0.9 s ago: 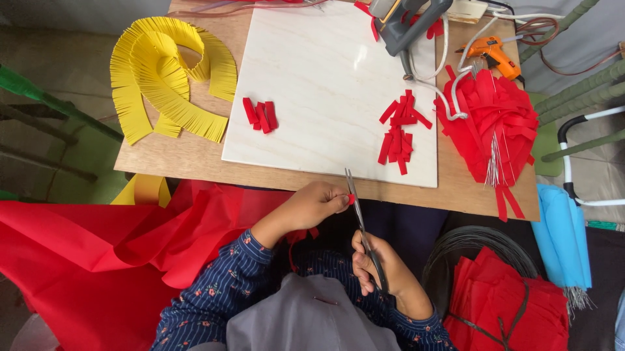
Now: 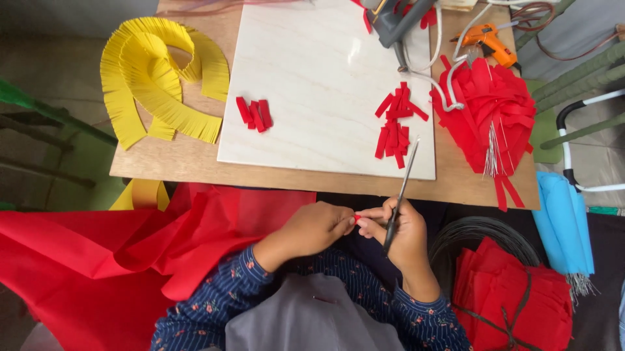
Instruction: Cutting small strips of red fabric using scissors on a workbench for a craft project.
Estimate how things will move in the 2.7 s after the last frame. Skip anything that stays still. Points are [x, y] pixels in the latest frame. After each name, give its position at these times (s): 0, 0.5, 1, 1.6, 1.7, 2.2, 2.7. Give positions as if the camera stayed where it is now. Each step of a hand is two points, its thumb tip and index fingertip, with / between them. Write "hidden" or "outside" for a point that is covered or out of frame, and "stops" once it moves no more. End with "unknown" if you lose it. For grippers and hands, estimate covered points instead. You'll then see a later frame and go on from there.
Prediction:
black-handled scissors: [397, 205] [364, 223] [357, 235] [359, 236] [359, 236] [396, 190] [348, 103]
long red fabric strip: [356, 217] [333, 209] [331, 208] [333, 207] [333, 208] [346, 207] [340, 176]
left hand: [352, 221]/[346, 234] [326, 209]/[315, 226] [327, 210]/[310, 225] [328, 209]/[314, 224] [327, 209]/[314, 224] [344, 210]/[336, 225] [340, 196]/[346, 208]
right hand: [360, 222]/[383, 221] [350, 265]/[356, 239] [348, 270]/[364, 260] [351, 265]/[365, 260] [352, 266]/[365, 261] [353, 208]/[378, 203] [361, 135]/[367, 124]

